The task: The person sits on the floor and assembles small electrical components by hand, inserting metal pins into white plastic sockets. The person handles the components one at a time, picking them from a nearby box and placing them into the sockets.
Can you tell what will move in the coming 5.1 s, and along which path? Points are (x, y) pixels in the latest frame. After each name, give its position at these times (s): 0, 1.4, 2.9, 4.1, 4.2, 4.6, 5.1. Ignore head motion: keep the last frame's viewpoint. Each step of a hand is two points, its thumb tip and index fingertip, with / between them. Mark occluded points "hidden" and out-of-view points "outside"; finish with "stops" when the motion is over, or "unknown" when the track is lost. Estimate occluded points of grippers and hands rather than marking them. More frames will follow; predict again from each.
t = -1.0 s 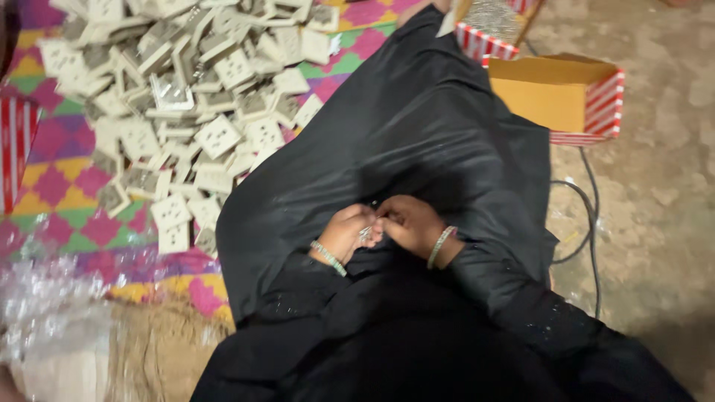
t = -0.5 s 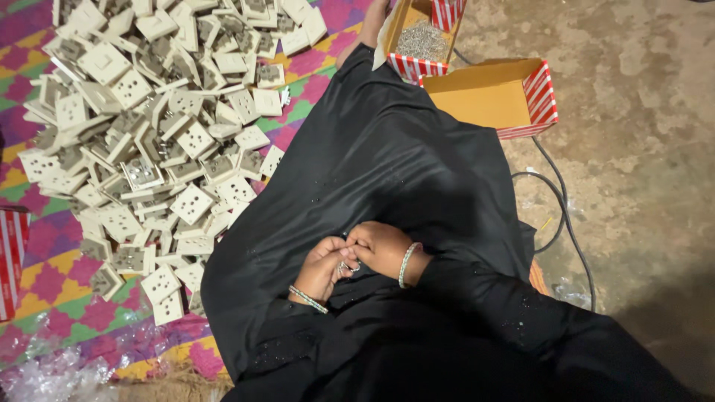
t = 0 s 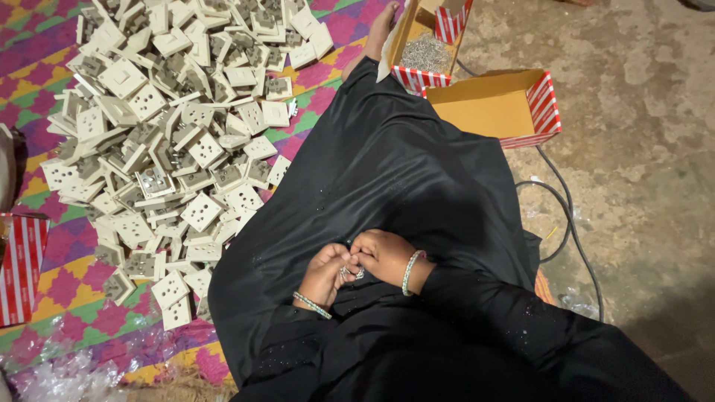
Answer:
right hand: (358, 257)/(356, 254) (359, 251)/(360, 248) (349, 267)/(351, 267) (355, 258)/(354, 255) stops

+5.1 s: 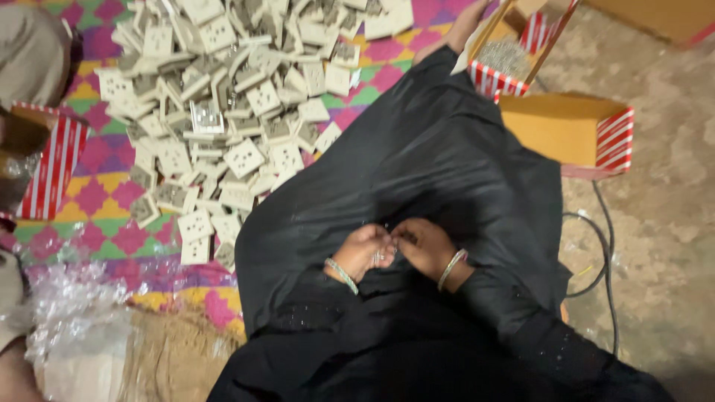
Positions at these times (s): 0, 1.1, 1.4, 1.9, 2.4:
left hand: (385, 234)/(390, 237) (384, 233)/(390, 239) (383, 236)/(389, 245) (387, 238)/(391, 243) (372, 223)/(388, 234)

